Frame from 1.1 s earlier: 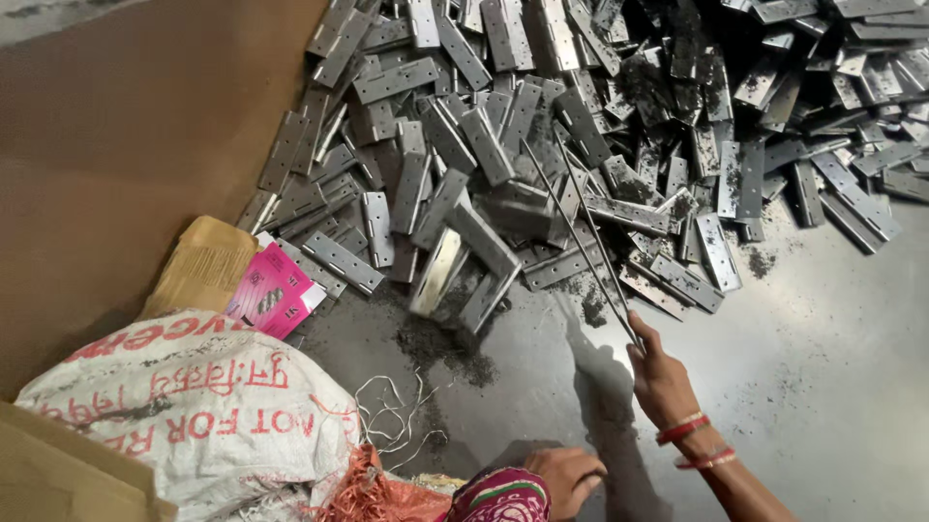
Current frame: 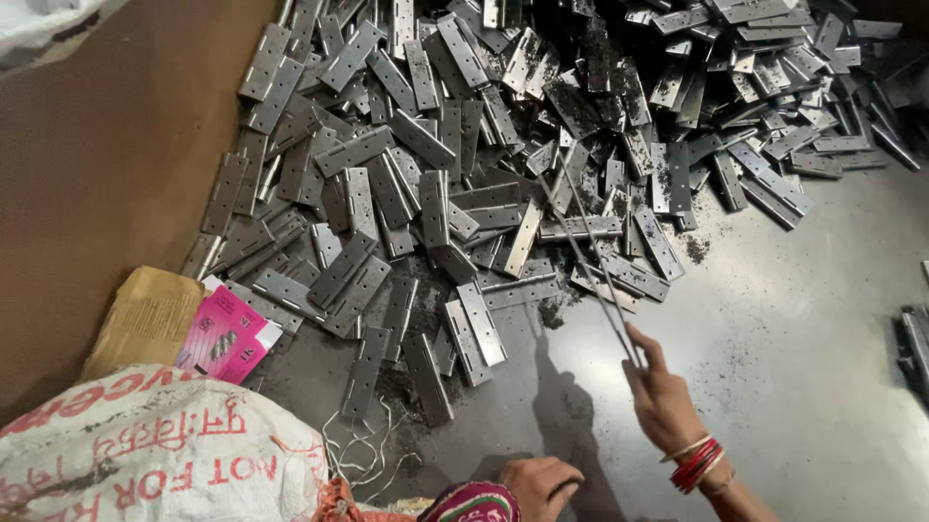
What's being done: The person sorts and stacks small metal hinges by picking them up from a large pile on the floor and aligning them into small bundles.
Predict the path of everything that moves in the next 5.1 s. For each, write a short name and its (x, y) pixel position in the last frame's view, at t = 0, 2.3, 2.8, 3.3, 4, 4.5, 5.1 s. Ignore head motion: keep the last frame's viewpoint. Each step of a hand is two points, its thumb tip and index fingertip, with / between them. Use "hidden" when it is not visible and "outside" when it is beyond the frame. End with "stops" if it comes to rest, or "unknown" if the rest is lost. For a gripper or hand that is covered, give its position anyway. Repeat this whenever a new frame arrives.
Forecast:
long metal wire tongs: (592, 261) (576, 337) (648, 210) (621, 283) (633, 328) (803, 317) (785, 328)
right hand: (623, 363)/(628, 327) (569, 441)/(569, 394) (594, 298)/(623, 252) (585, 413)/(600, 354) (616, 450)/(635, 409) (732, 399)/(761, 372) (664, 378)/(694, 385)

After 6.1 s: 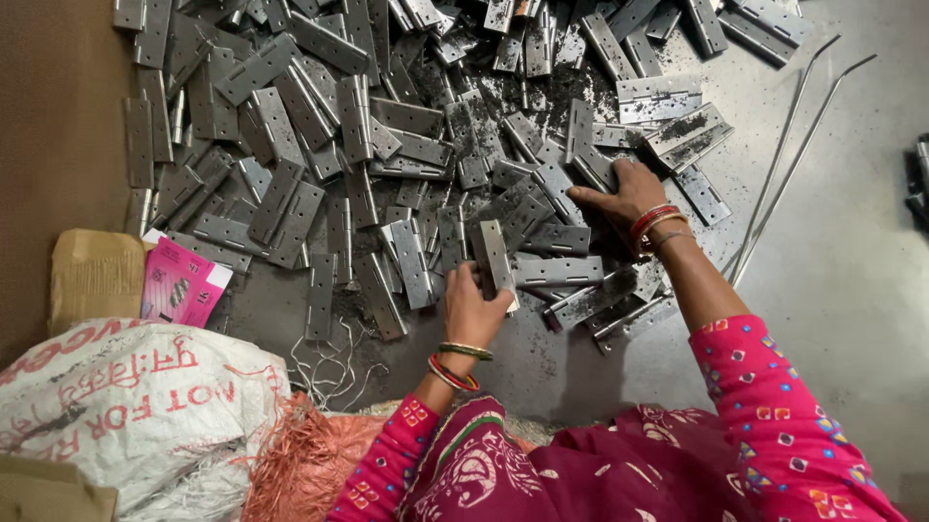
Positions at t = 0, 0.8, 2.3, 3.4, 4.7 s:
bundle of steel hinges: (595, 171) (549, 252) (543, 277) (521, 322) (613, 299)
left hand: (505, 285)/(476, 265) (548, 278)/(530, 275) (539, 329)/(512, 239) (521, 385)/(484, 258) (592, 322)/(607, 259)
right hand: (564, 192)/(610, 176) (571, 243)/(606, 243) (534, 319)/(567, 242) (527, 378)/(534, 259) (596, 333)/(627, 265)

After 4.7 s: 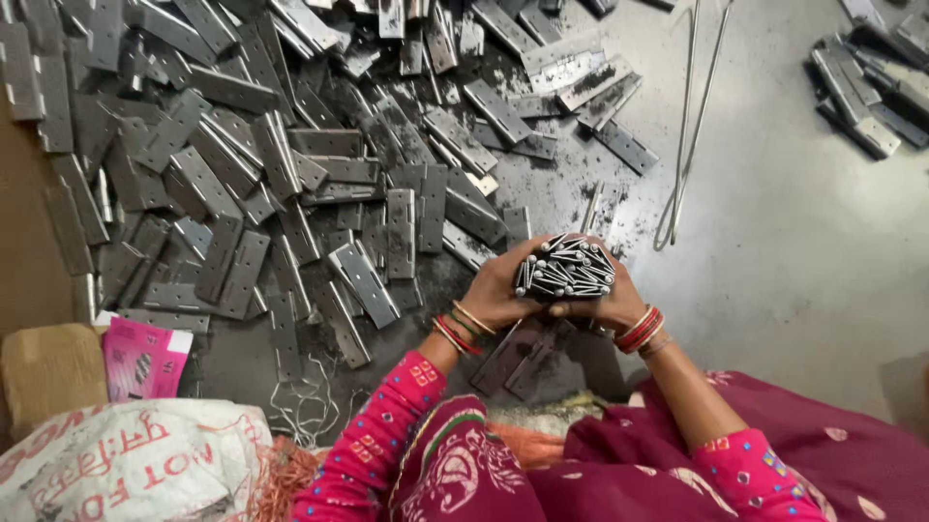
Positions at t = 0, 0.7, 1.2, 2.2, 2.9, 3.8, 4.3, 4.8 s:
bundle of steel hinges: (563, 271) (590, 265) (569, 246) (573, 237) (579, 224) outside hidden hidden
left hand: (548, 298)/(546, 235) (580, 315)/(560, 210) (562, 278)/(548, 227) (555, 273)/(557, 210) (564, 264)/(565, 203) (689, 250)/(706, 191) (529, 351)/(516, 326) (535, 364)/(503, 332)
right hand: (557, 307)/(571, 236) (568, 328)/(590, 215) (558, 263)/(570, 228) (558, 270)/(578, 208) (563, 250)/(571, 219) outside (649, 214)/(665, 204) (564, 324)/(561, 296)

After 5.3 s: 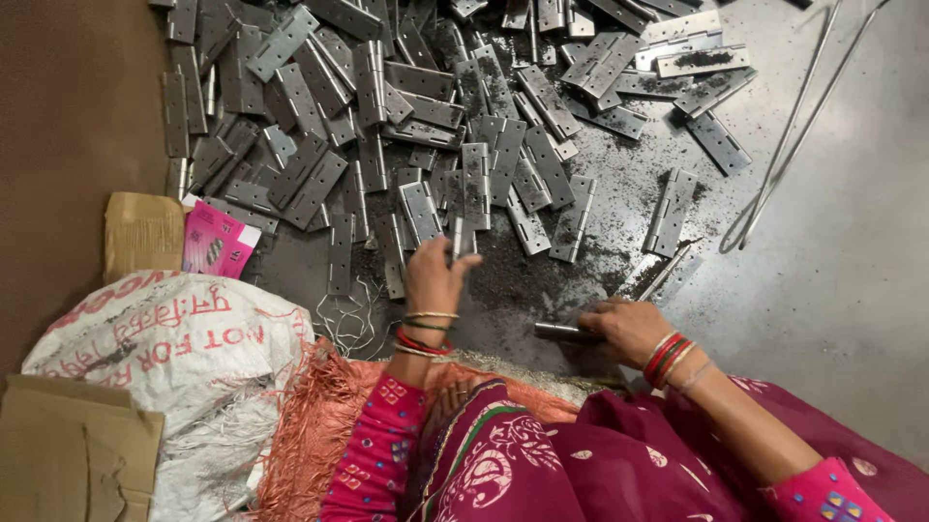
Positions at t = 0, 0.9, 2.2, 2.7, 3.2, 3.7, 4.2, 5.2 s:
bundle of steel hinges: (569, 332) (498, 187) (494, 232) (607, 164) (627, 197) (621, 203) (654, 201) (714, 284)
left hand: (481, 257)/(450, 253) (466, 216)/(438, 208) (488, 240)/(464, 223) (581, 236)/(542, 173) (608, 206)/(622, 169) (621, 225)/(632, 147) (627, 224)/(624, 171) (668, 301)/(678, 236)
right hand: (596, 347)/(581, 320) (516, 171)/(544, 173) (493, 221)/(516, 200) (620, 210)/(641, 160) (619, 213)/(640, 184) (589, 251)/(635, 161) (635, 212)/(661, 186) (679, 310)/(723, 263)

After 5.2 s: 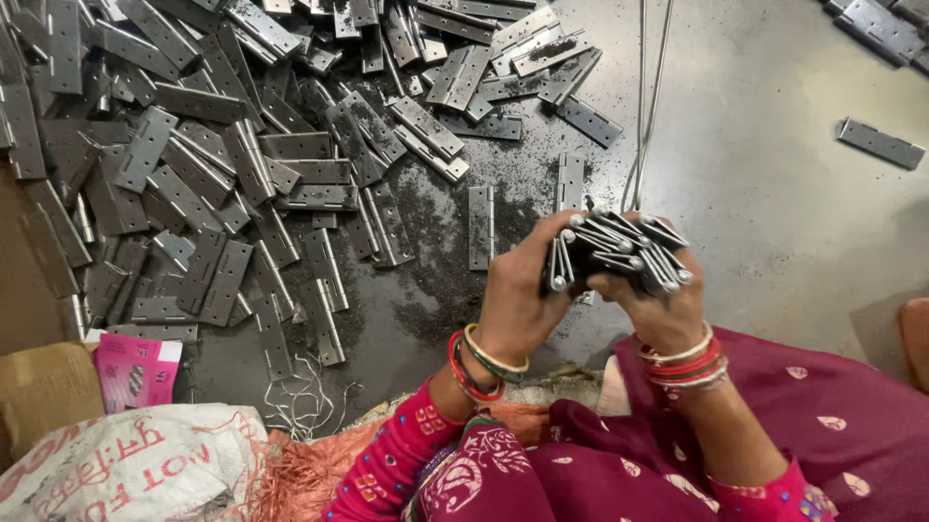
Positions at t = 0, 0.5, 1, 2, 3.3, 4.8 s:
bundle of steel hinges: (615, 254) (561, 286) (564, 331) (545, 306) (847, 107) hidden
steel hinge: hidden hidden hidden hidden (567, 342) (444, 296)
left hand: (583, 282)/(569, 221) (558, 301)/(552, 263) (560, 364)/(527, 262) (538, 326)/(533, 279) (551, 372)/(555, 334) (441, 289)/(438, 281)
right hand: (596, 287)/(618, 232) (549, 313)/(566, 264) (556, 365)/(560, 280) (528, 333)/(556, 271) outside/(883, 76) (583, 245)/(598, 252)

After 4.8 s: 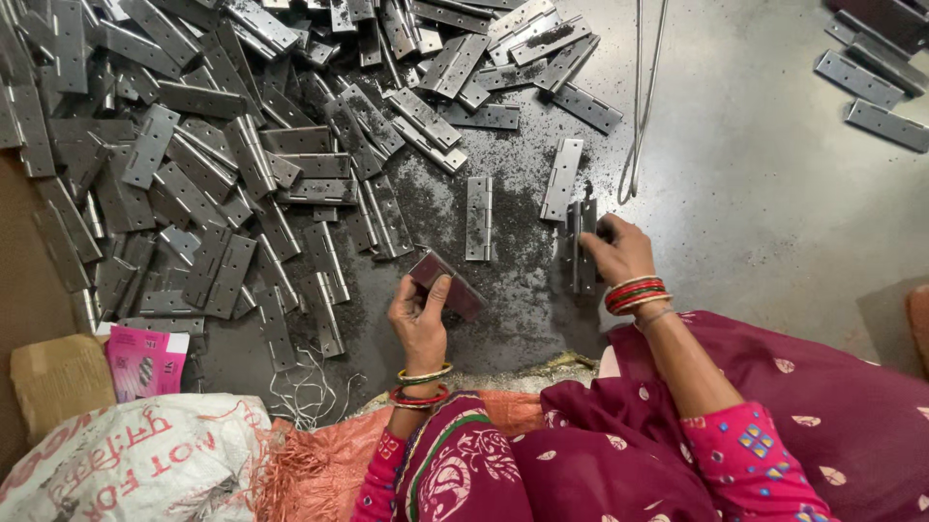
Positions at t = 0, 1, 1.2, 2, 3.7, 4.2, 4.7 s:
small stack of steel hinges: (582, 246) (574, 267) (582, 262) (583, 249) hidden hidden hidden
steel hinge: (446, 286) (543, 268) hidden hidden hidden hidden hidden
steel hinge: (479, 219) (479, 219) (478, 204) (475, 187) hidden hidden hidden
left hand: (443, 279)/(439, 272) (524, 247)/(525, 244) (497, 218)/(476, 214) (483, 208)/(474, 204) (322, 289)/(306, 284) (337, 289)/(298, 293) (338, 271)/(307, 280)
right hand: (586, 233)/(601, 240) (573, 226)/(552, 242) (563, 231)/(560, 232) (575, 221)/(573, 224) unknown

